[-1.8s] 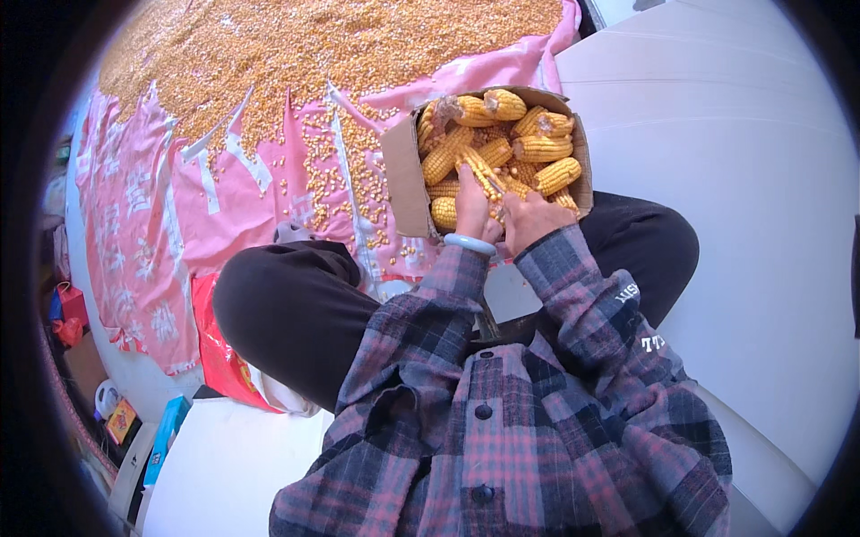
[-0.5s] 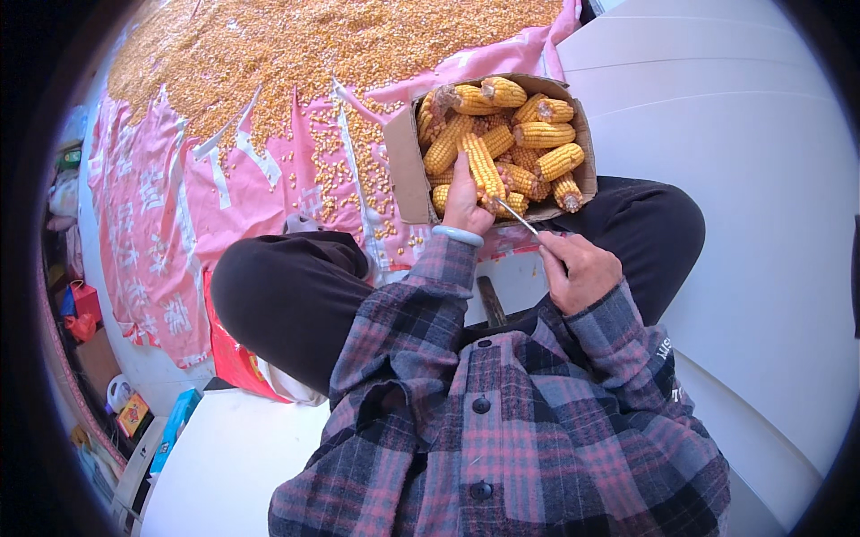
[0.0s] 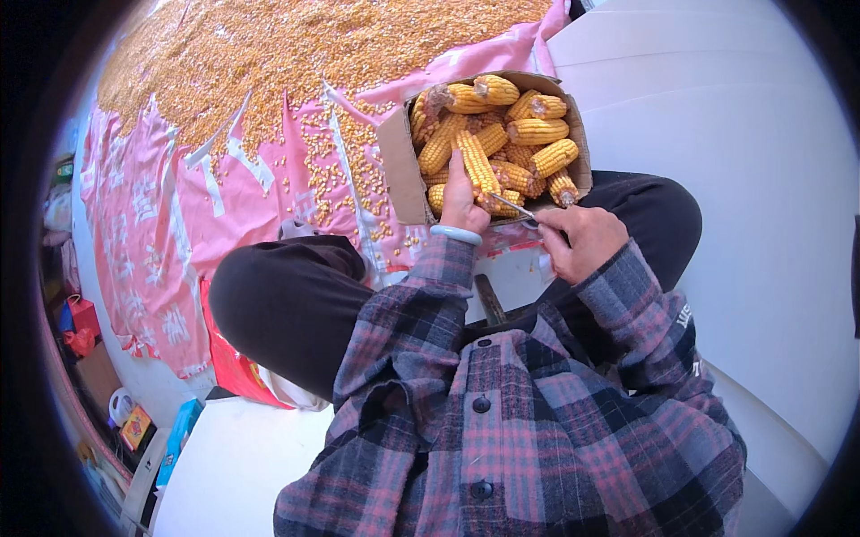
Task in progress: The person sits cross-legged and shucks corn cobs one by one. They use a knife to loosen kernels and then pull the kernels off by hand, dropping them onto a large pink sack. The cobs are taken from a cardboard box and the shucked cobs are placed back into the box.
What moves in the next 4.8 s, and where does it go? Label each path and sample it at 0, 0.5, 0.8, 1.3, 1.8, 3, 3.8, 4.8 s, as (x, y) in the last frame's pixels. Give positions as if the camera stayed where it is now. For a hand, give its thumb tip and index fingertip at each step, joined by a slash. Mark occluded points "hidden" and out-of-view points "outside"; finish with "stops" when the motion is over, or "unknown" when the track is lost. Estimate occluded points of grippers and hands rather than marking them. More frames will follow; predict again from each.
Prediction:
corn cob with reddish core: (477, 165) (480, 164) (480, 163) (480, 161) (484, 159) (361, 157) (316, 137) (295, 142)
corn cob with pale stripped groove: hidden hidden hidden hidden hidden (386, 139) (327, 115) (307, 112)
narrow knife tool with teal handle: (532, 219) (528, 210) (528, 221) (524, 221) (517, 198) (507, 170) hidden hidden
left hand: (452, 150)/(479, 152) (455, 148)/(480, 148) (456, 148)/(482, 149) (459, 150)/(482, 147) (461, 144)/(485, 149) (343, 126)/(369, 116) (247, 89)/(272, 83) (233, 83)/(264, 76)
right hand: (548, 231)/(546, 219) (543, 225)/(546, 223) (541, 241)/(541, 229) (527, 250)/(524, 223) (515, 218)/(520, 208) (382, 162)/(388, 122) (327, 92)/(304, 123) (294, 56)/(283, 104)

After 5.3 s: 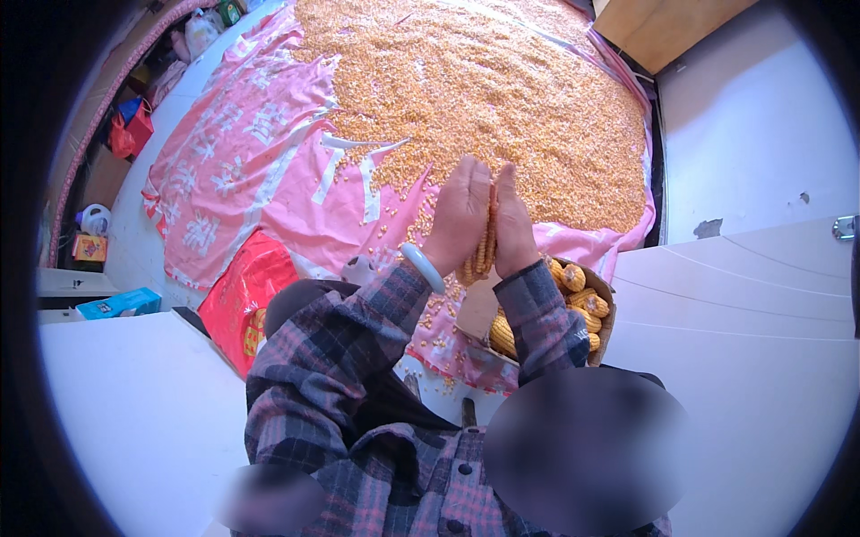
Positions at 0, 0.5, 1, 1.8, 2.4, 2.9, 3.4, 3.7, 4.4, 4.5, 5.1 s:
corn cob with reddish core: (474, 239) (472, 237) (471, 235) (468, 221) (467, 227) (467, 225) (469, 236) stops
corn cob with pale stripped groove: (490, 226) (483, 223) (483, 222) (480, 213) (474, 196) (477, 201) (480, 209) stops
left hand: (481, 168)/(483, 180) (465, 157)/(468, 171) (460, 151)/(470, 168) (432, 136)/(448, 150) (444, 136)/(454, 153) (457, 137)/(463, 163) (464, 143)/(468, 171) (460, 143)/(466, 172) (457, 145)/(462, 173) (466, 148)/(473, 175) (462, 148)/(477, 168)
right hand: (503, 170)/(472, 185) (489, 182)/(464, 189) (490, 190)/(462, 197) (495, 200)/(464, 202) (488, 201)/(466, 209) (488, 194)/(464, 206) (495, 192)/(466, 195) (499, 194)/(469, 202) (503, 198)/(467, 200) (504, 201)/(469, 205) (494, 184)/(467, 191)

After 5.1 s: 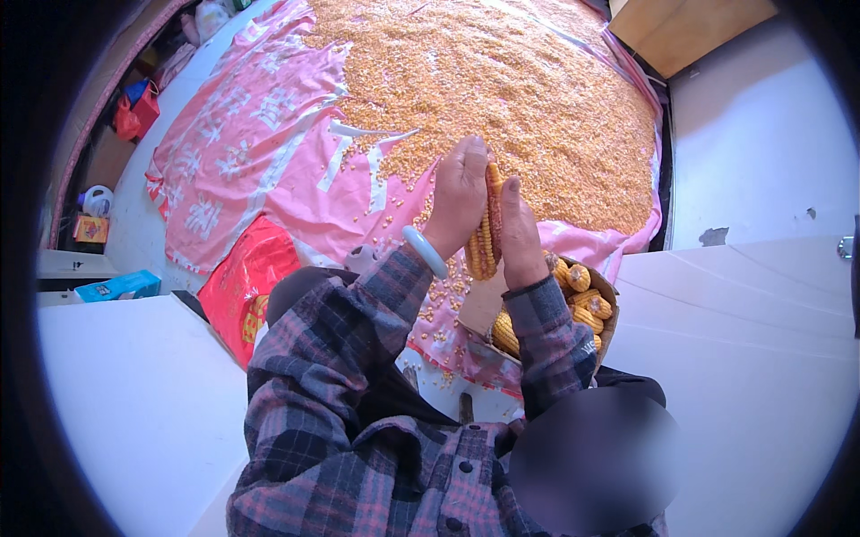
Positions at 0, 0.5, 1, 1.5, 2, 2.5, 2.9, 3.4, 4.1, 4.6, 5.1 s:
corn cob with reddish core: (481, 234) (484, 244) (475, 214) (491, 183) (497, 189) (506, 184) (510, 196) (506, 213) (504, 206) (496, 198) (497, 189)
corn cob with pale stripped groove: (494, 205) hidden hidden hidden (514, 183) (514, 182) (491, 218) (510, 156) (482, 227) (476, 218) (477, 218)
left hand: (476, 142)/(490, 163) (488, 149)/(495, 169) (457, 134)/(475, 152) (469, 138)/(502, 152) (480, 140)/(503, 141) (479, 135)/(498, 126) (500, 150)/(514, 143) (518, 169)/(529, 168) (519, 168)/(521, 164) (510, 158)/(515, 162) (512, 160)/(514, 168)
right hand: (507, 181)/(478, 186) (514, 163)/(480, 164) (499, 178)/(477, 175) (491, 181)/(504, 172) (505, 186)/(513, 177) (533, 188)/(522, 181) (534, 180)/(521, 180) (530, 171)/(519, 180) (527, 181)/(503, 180) (520, 185)/(494, 181) (524, 189)/(500, 186)

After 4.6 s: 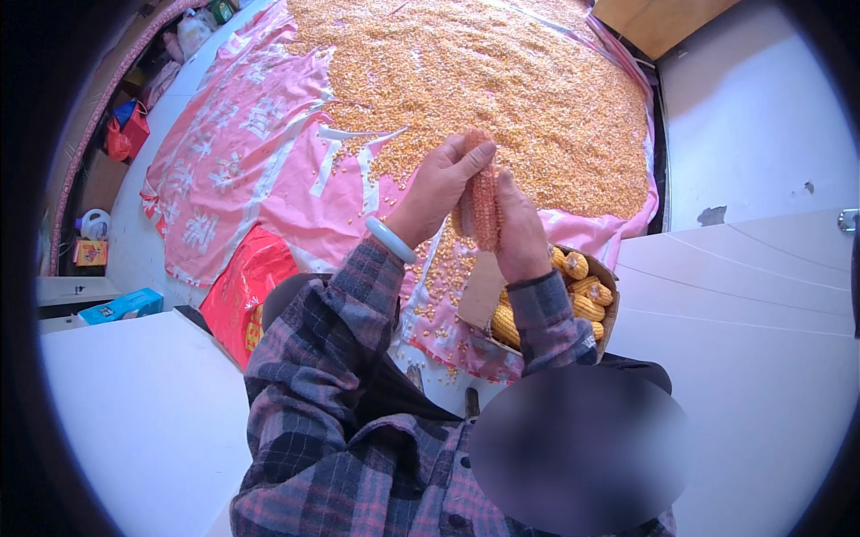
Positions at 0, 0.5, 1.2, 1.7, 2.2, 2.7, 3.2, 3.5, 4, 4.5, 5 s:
corn cob with reddish core: (481, 191) (481, 182) (468, 168) (460, 158) (463, 158) (349, 107) (344, 367) hidden hidden hidden hidden
corn cob with pale stripped groove: (464, 212) (464, 213) (460, 215) (474, 192) (486, 182) (524, 198) (535, 232) (521, 235) (493, 253) (493, 218) (476, 223)
left hand: (492, 150)/(498, 153) (494, 151)/(497, 159) (486, 145)/(494, 152) (467, 129)/(481, 139) (459, 125)/(484, 132) (357, 75)/(380, 90) (330, 342)/(338, 344) (303, 344)/(307, 340) (496, 220)/(492, 221) (490, 197)/(500, 192) (471, 181)/(480, 186)
right hand: (505, 176)/(479, 174) (509, 180)/(485, 178) (508, 185)/(484, 197) (508, 193)/(489, 200) (489, 194)/(492, 179) (516, 208)/(523, 199) (536, 239)/(535, 233) (521, 245)/(529, 233) (520, 252)/(519, 220) (525, 179)/(508, 172) (509, 161)/(489, 173)

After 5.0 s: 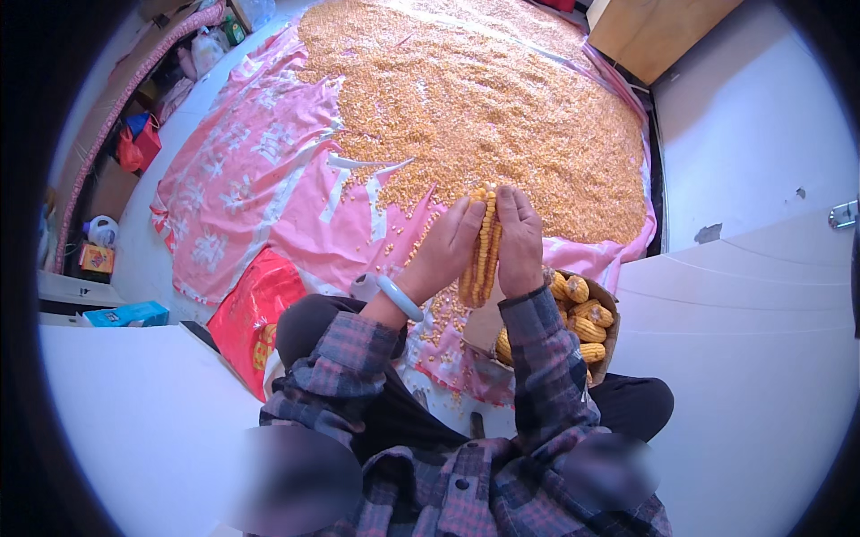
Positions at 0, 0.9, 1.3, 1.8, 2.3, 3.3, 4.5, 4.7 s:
corn cob with pale stripped groove: (481, 247) (481, 245) (475, 236) (470, 228) (463, 226) (460, 222) (466, 225) (469, 227)
left hand: (476, 208)/(484, 213) (474, 197)/(480, 212) (462, 187)/(472, 202) (452, 178)/(470, 197) (437, 174)/(457, 197) (450, 180)/(457, 198) (469, 190)/(460, 201) (475, 193)/(463, 204)
right hand: (510, 189)/(492, 200) (502, 207)/(483, 216) (495, 214)/(475, 223) (496, 223)/(471, 227) (494, 233)/(476, 236) (478, 214)/(465, 220) (485, 187)/(468, 200) (492, 184)/(476, 199)

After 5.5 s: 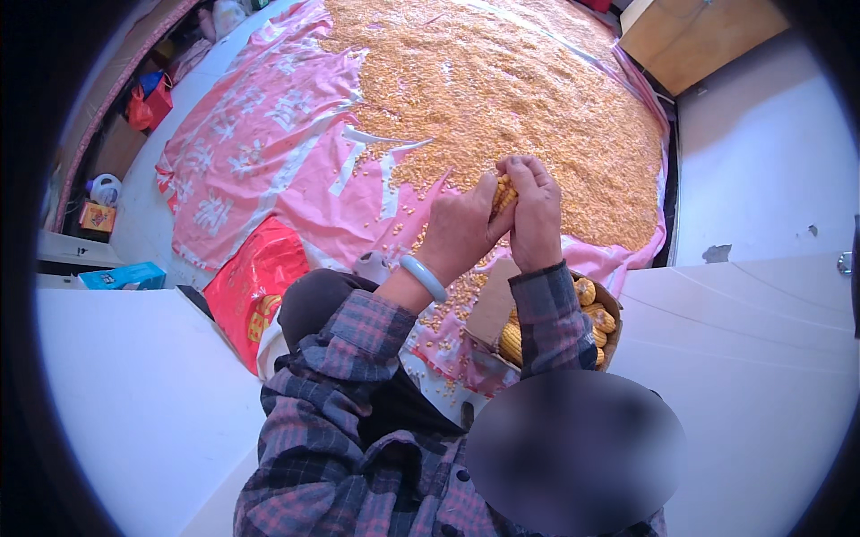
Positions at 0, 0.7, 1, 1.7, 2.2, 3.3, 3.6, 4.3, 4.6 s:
corn cob with pale stripped groove: (501, 199) (504, 199) (497, 215) (499, 233) (508, 240) (492, 220) (490, 223) (485, 235) (486, 232)
left hand: (517, 202)/(494, 194) (520, 203)/(501, 186) (518, 193)/(493, 193) (510, 184)/(491, 195) (509, 180)/(515, 190) (487, 169)/(497, 186) (486, 173)/(490, 188) (479, 164)/(481, 179) (476, 159)/(479, 175)
right hand: (525, 159)/(507, 164) (530, 174)/(512, 169) (527, 188)/(507, 182) (523, 200)/(499, 192) (525, 197)/(506, 183) (493, 206)/(492, 194) (499, 203)/(489, 211) (504, 208)/(485, 231) (505, 213)/(487, 234)

